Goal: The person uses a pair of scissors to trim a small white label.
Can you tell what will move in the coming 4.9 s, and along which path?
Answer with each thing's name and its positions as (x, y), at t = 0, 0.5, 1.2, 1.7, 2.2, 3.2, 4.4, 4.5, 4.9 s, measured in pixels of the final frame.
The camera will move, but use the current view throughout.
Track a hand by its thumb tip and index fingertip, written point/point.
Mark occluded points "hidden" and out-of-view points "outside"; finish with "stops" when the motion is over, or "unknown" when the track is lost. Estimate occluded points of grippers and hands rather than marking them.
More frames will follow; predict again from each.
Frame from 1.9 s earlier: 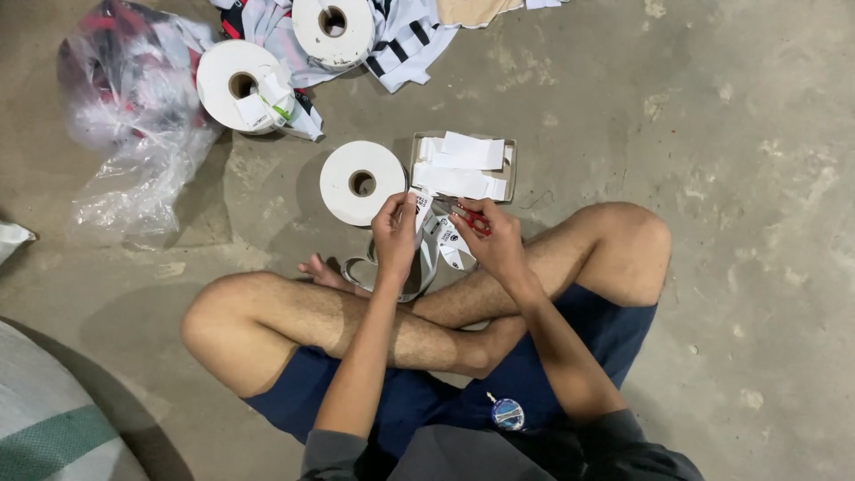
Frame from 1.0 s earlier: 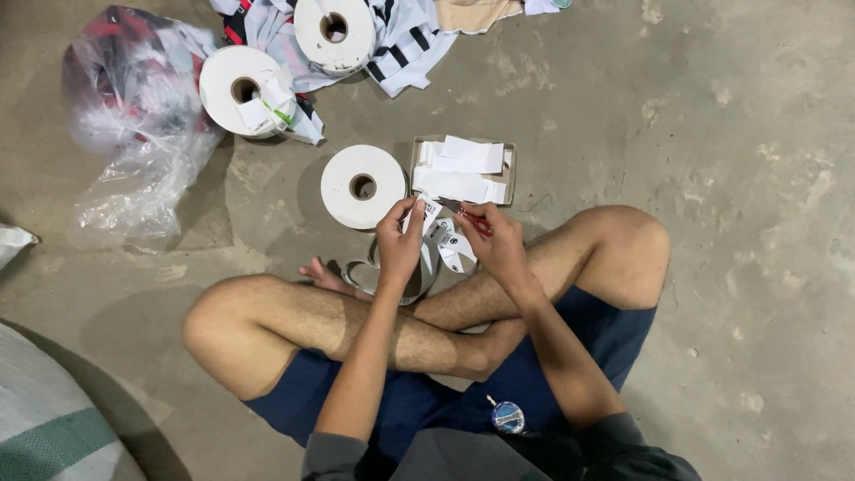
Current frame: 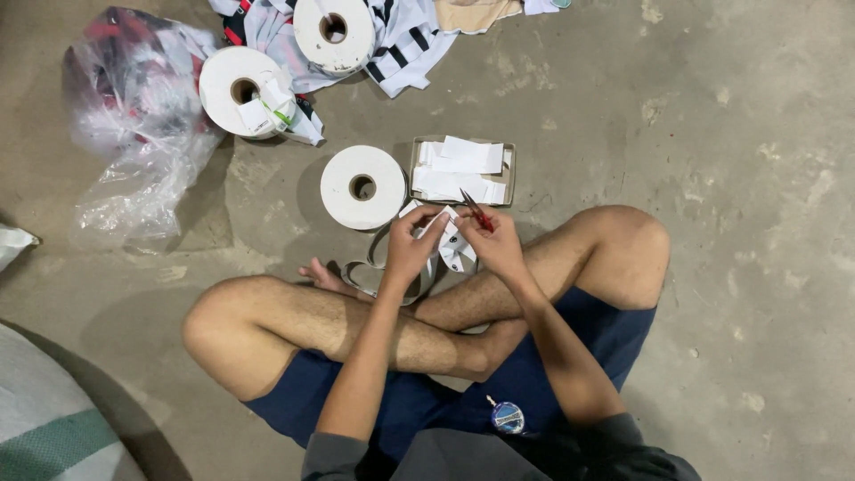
red-handled thread scissors: (477, 212) (447, 209) (446, 209) (445, 209) (448, 208) (465, 203) (466, 219) (472, 217) (479, 212)
white printed label strip: (449, 244) (430, 241) (429, 242) (430, 242) (430, 241) (434, 242) (433, 243) (434, 244) (445, 247)
left hand: (452, 215)/(448, 210) (402, 196)/(402, 194) (407, 196)/(406, 193) (405, 195)/(406, 193) (413, 199)/(413, 196) (408, 199)/(409, 196) (408, 202)/(413, 201) (419, 205)/(423, 208) (441, 214)/(445, 224)
right hand: (455, 223)/(456, 216) (448, 222)/(446, 196) (448, 223)/(446, 199) (446, 223)/(445, 200) (448, 223)/(448, 197) (466, 210)/(464, 198) (456, 222)/(458, 204) (451, 224)/(462, 210) (455, 216)/(454, 210)

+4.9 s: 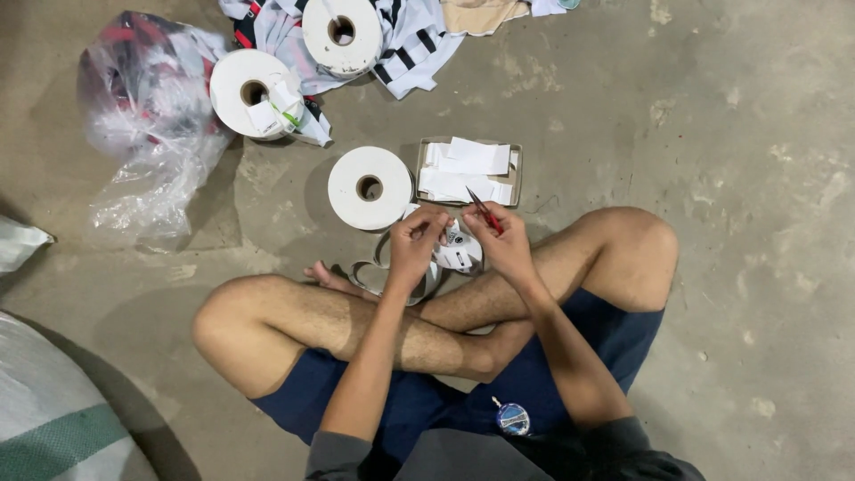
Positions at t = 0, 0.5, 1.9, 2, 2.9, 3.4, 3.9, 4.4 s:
red-handled thread scissors: (486, 212) (451, 246) (514, 207) (513, 208) (471, 214) stops
small white printed label: hidden hidden (463, 192) (462, 192) (441, 192) (449, 199) (450, 184) (452, 182)
left hand: (448, 214)/(452, 224) (377, 195)/(401, 202) (458, 222)/(457, 216) (458, 222)/(457, 215) (434, 213)/(431, 194) (446, 219)/(448, 201) (445, 220)/(437, 186) (449, 221)/(436, 182)
right hand: (462, 216)/(461, 210) (433, 274)/(456, 252) (467, 210)/(488, 218) (469, 208)/(496, 221) (469, 217)/(467, 226) stops

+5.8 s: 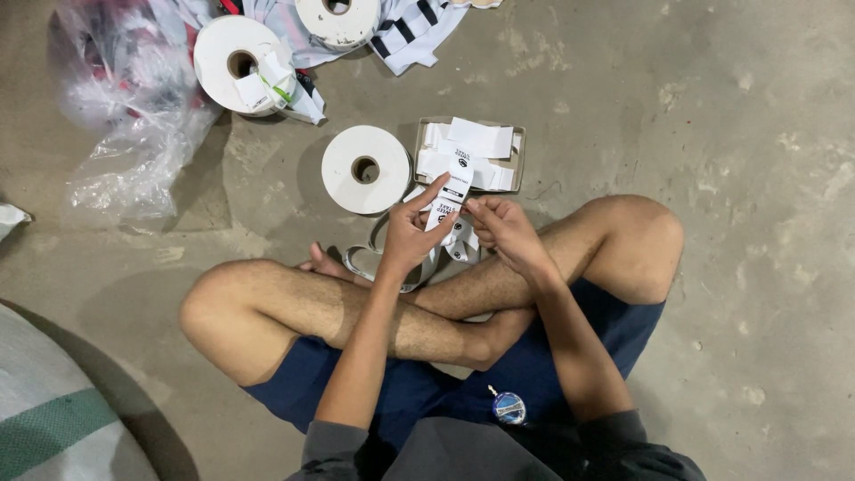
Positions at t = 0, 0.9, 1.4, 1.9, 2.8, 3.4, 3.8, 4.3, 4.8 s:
red-handled thread scissors: (470, 203) (470, 203) (470, 205) (470, 205) (470, 207) (469, 208) (504, 182) (536, 136) (494, 127)
small white printed label: (458, 175) (459, 176) (459, 177) (460, 178) (460, 178) (462, 179) (462, 180) (512, 125) (472, 126)
left hand: (455, 214)/(446, 169) (454, 217)/(444, 173) (453, 217)/(444, 175) (454, 218)/(444, 174) (458, 220)/(447, 168) (458, 219)/(448, 166) (458, 222)/(450, 169) (466, 227)/(446, 170) (463, 220)/(446, 201)
right hand: (469, 200)/(469, 213) (468, 203)/(470, 215) (469, 204)/(473, 216) (468, 203)/(472, 216) (468, 202)/(474, 215) (470, 203)/(473, 216) (496, 183)/(485, 190) (512, 136)/(516, 151) (492, 134)/(495, 129)

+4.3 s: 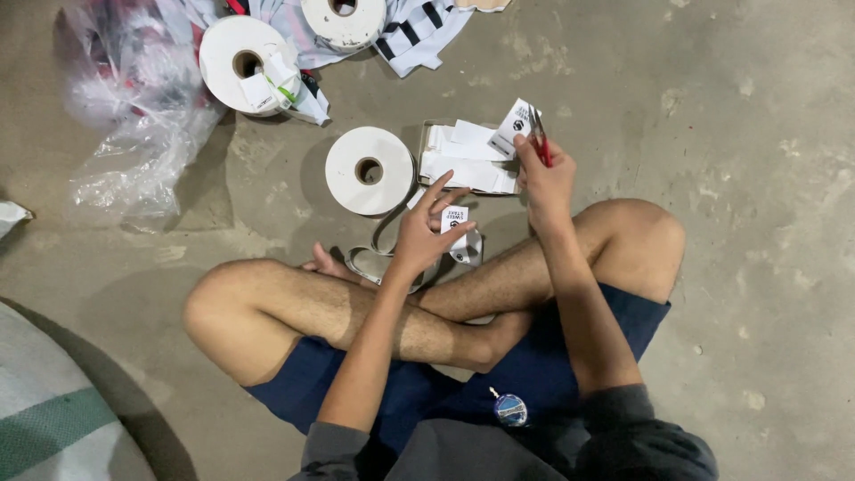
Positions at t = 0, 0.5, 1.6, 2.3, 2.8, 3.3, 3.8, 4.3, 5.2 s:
red-handled thread scissors: (540, 138) (497, 129) (511, 199) (523, 190) (524, 190) (526, 189) (514, 193) (514, 192) (505, 196)
small white printed label: (516, 127) (476, 128) hidden hidden hidden hidden hidden hidden hidden
left hand: (470, 227)/(450, 171) (466, 221)/(449, 202) (469, 220)/(465, 232) (460, 210)/(459, 204) (464, 213)/(459, 206) (463, 210)/(459, 204) (446, 202)/(446, 199) (447, 205)/(442, 188) (453, 204)/(449, 197)
right hand: (516, 138)/(519, 152) (495, 136)/(498, 130) (466, 213)/(484, 215) (474, 198)/(497, 206) (476, 200)/(505, 207) (475, 195)/(501, 204) (479, 203)/(481, 198) (473, 196)/(498, 208) (456, 209)/(482, 213)

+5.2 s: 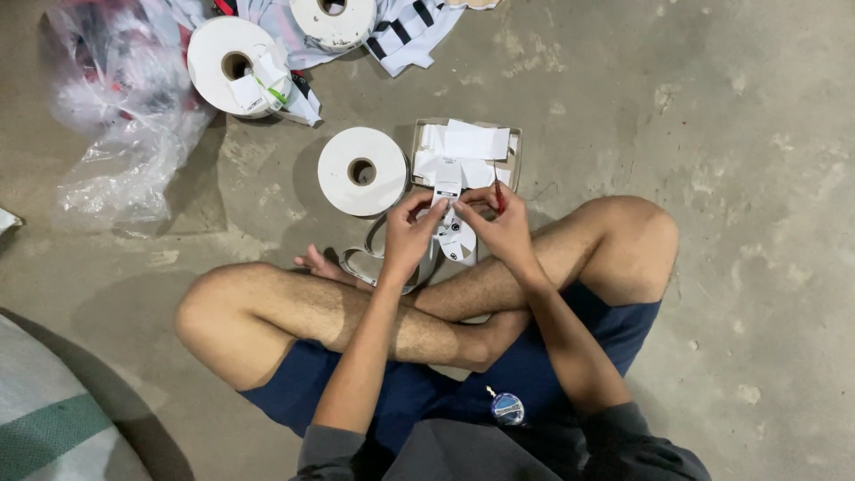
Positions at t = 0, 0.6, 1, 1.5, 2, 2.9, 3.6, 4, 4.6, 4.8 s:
red-handled thread scissors: (498, 192) (513, 187) (507, 191) (509, 192) (512, 194) (511, 193) (515, 192) (512, 192) (474, 195) (475, 185)
left hand: (446, 201)/(442, 194) (458, 209)/(451, 190) (452, 205)/(443, 182) (448, 205)/(446, 198) (454, 206)/(450, 198) (453, 204)/(449, 197) (450, 201)/(449, 198) (457, 205)/(455, 197) (421, 188)/(424, 185) (426, 188)/(426, 184)
right hand: (449, 206)/(475, 210) (465, 199)/(501, 204) (456, 205)/(494, 214) (459, 202)/(499, 213) (458, 201)/(500, 216) (460, 200)/(501, 212) (462, 197)/(504, 212) (461, 200)/(502, 213) (466, 196)/(459, 191) (488, 187)/(466, 198)

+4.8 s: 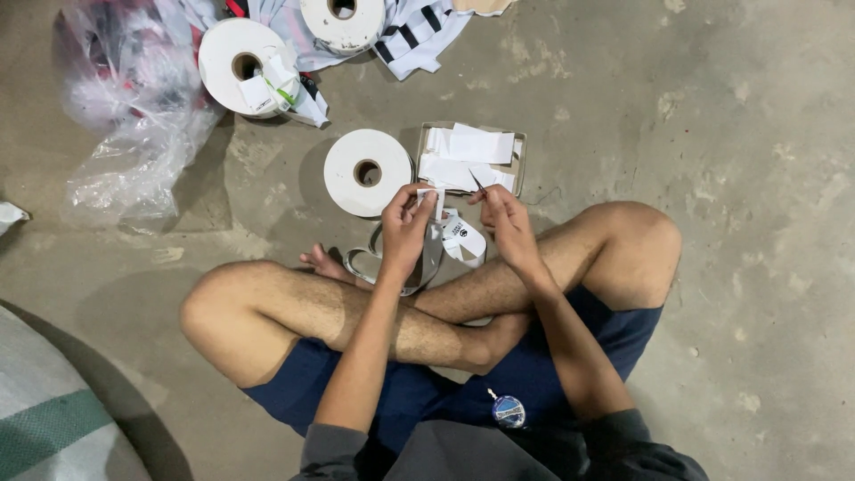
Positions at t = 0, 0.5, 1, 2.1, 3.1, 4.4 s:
red-handled thread scissors: (481, 190) (472, 209) (474, 209) (472, 213) (469, 213) (505, 199)
left hand: (432, 192)/(432, 188) (428, 193)/(430, 189) (441, 199)/(439, 191) (440, 201)/(436, 196) (442, 206)/(438, 199) (459, 214)/(454, 203)
right hand: (494, 192)/(471, 202) (461, 215)/(466, 196) (459, 215)/(467, 194) (463, 216)/(470, 202) (463, 218)/(469, 205) (463, 204)/(494, 214)

